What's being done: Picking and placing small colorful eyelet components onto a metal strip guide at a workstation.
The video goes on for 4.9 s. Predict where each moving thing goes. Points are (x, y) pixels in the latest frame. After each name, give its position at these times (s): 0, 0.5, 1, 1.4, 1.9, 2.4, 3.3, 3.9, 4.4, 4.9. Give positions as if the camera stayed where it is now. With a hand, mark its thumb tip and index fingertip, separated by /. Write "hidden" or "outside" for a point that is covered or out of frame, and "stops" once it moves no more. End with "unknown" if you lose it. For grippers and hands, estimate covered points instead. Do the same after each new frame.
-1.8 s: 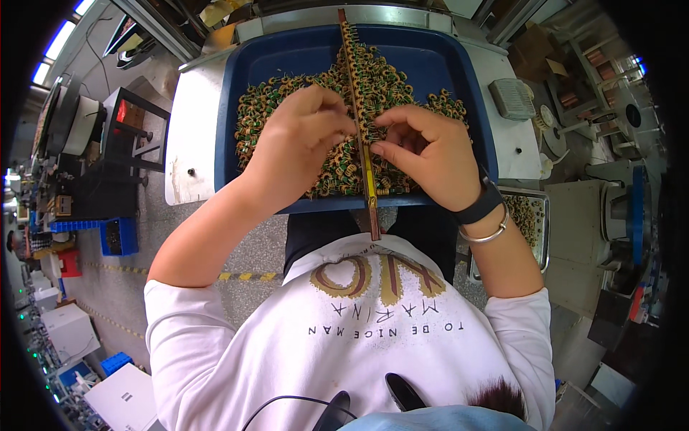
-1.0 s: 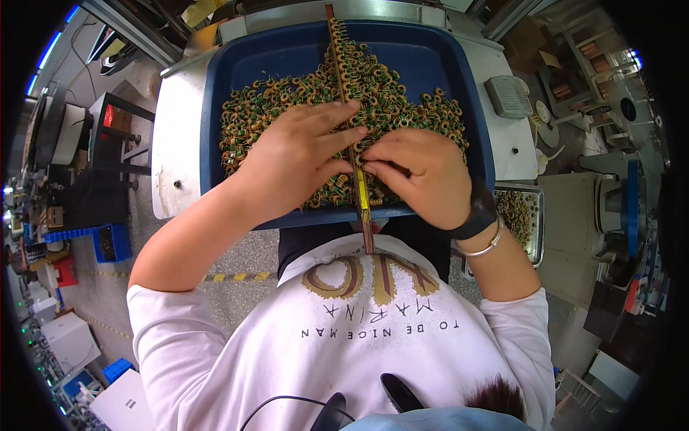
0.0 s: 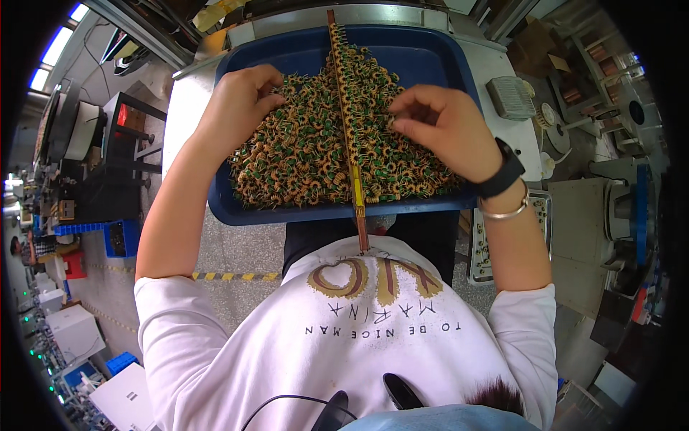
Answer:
left hand: (277, 97)/(277, 81) (294, 146)/(317, 129) (319, 180)/(341, 168) (348, 196)/(360, 166) (344, 199)/(365, 168) (257, 108)/(268, 87) (288, 136)/(286, 124) (332, 226)/(344, 207) (281, 109)/(295, 87) (273, 20)/(275, 13)
right hand: (399, 125)/(401, 116) (373, 196)/(374, 184) (372, 181)/(377, 170) (377, 198)/(381, 182) (374, 204)/(375, 194) (445, 136)/(439, 120) (372, 209)/(377, 200) (371, 210)/(374, 200) (425, 118)/(426, 110) (415, 22)/(415, 24)

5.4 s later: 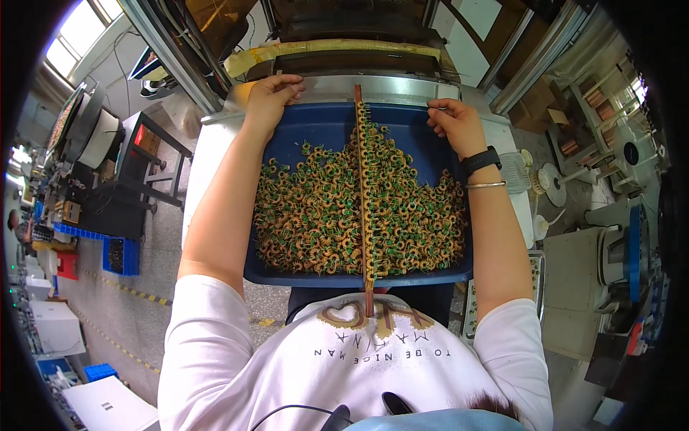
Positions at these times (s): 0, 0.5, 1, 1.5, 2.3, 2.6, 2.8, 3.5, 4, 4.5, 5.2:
copper-colored metal strip guide with yellow tape: (365, 200) (365, 200) (365, 200) (365, 200) (365, 200) (365, 200) (365, 200) (365, 200) (365, 200) (344, 199) (451, 237)
copper-colored metal strip guide with yellow tape: hidden hidden (363, 31) (363, 31) (363, 31) (363, 62) (363, 59) (374, 114) (457, 200) (457, 203) (454, 194)
left hand: (297, 85)/(301, 78) (287, 85)/(292, 77) (288, 86)/(292, 78) (287, 86)/(291, 78) (257, 67)/(258, 64) (256, 63)/(257, 60) (253, 58)/(254, 55) (251, 55)/(252, 63) (387, 168)/(403, 138) (359, 312)/(361, 296) (321, 309)/(336, 298)

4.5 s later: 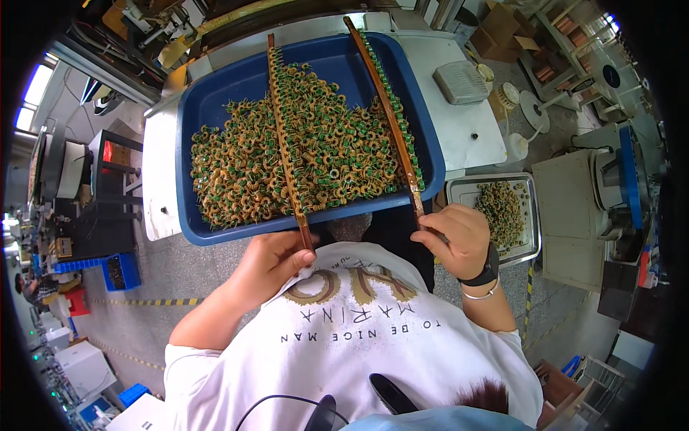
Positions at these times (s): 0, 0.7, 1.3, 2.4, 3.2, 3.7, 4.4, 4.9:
copper-colored metal strip guide with yellow tape: (284, 145) (390, 153) (291, 40) (275, 16) (278, 8) (278, 8) hidden hidden
copper-colored metal strip guide with yellow tape: (392, 116) (391, 111) (391, 111) (391, 111) (391, 111) (402, 130) (459, 216) (465, 214)
left hand: (312, 256)/(313, 239) (261, 257)/(276, 242) (182, 86)/(190, 84) (193, 58)/(185, 41) (280, 104)/(294, 79) (276, 73)/(285, 27) (388, 241)/(391, 245) (405, 232)/(407, 236)
right hand: (417, 239)/(427, 221) (539, 65)/(515, 54) (441, 5)/(426, 10) (413, 4)/(408, 4) (449, 185)/(446, 188) (499, 240)/(487, 225) (530, 207)/(517, 196) (474, 212)/(470, 218)

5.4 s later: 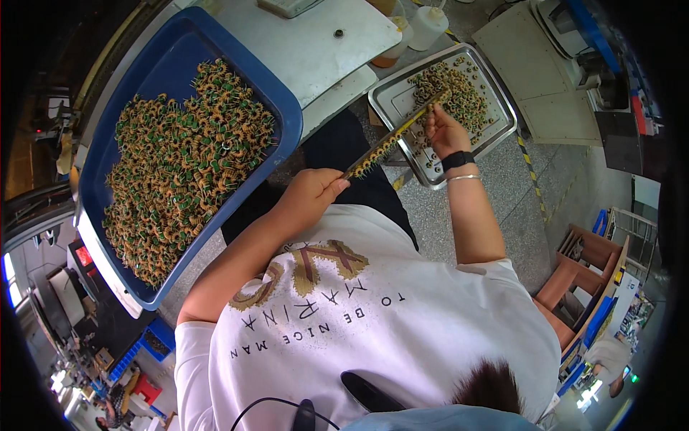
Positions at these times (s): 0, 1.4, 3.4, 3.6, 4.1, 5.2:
copper-colored metal strip guide with yellow tape: (398, 133) (399, 122) (179, 143) (166, 161) (175, 155) (175, 155)
left hand: (345, 182)/(337, 188) (328, 180)/(330, 177) (259, 265)/(263, 244) (236, 256)/(238, 243) (113, 188)/(104, 178) (118, 111)/(113, 101)
right hand: (438, 106)/(433, 106) (393, 142)/(393, 151) (467, 50)/(444, 47) (265, 27)/(255, 19) (211, 59)/(201, 61) (128, 88)/(128, 84)

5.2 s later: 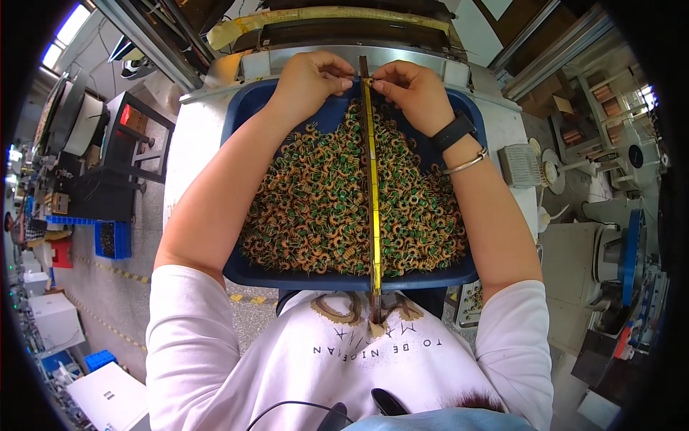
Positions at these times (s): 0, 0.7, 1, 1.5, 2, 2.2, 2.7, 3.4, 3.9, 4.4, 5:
left hand: (348, 85)/(350, 70) (355, 88)/(356, 77) (359, 90)/(367, 70) (351, 97)/(355, 81) (338, 90)/(346, 80) (342, 93)/(350, 82) (349, 105)/(354, 97) (355, 104)/(370, 81) (329, 106)/(330, 96) (334, 103)/(341, 96) (340, 122)/(352, 113)
right hand: (376, 84)/(376, 78) (381, 83)/(382, 71) (377, 97)/(376, 87) (389, 95)/(391, 88) (398, 105)/(399, 98) (379, 103)/(382, 96) (381, 99)/(380, 84) (378, 105)/(379, 98) (403, 107)/(395, 96) (387, 116)/(387, 105) (380, 116)/(385, 105)

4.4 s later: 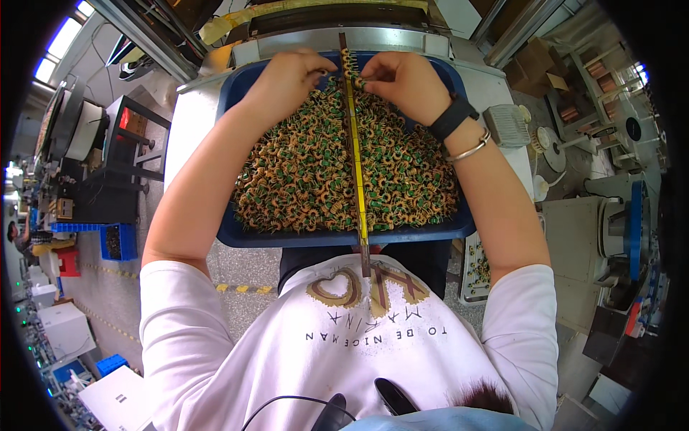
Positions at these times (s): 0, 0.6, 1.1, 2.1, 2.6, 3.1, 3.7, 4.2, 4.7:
left hand: (318, 77)/(324, 71) (325, 93)/(336, 85) (342, 85)/(352, 61) (305, 89)/(305, 78) (326, 105)/(336, 96) (333, 106)/(336, 97) (342, 109)/(361, 83) (295, 107)/(306, 88) (293, 106)/(294, 93)
right hand: (369, 85)/(369, 75) (362, 85)/(366, 75) (364, 102)/(365, 90) (403, 105)/(398, 95) (376, 101)/(375, 93) (365, 101)/(368, 88) (367, 124)/(370, 115) (425, 100)/(423, 93) (423, 120)/(424, 113)

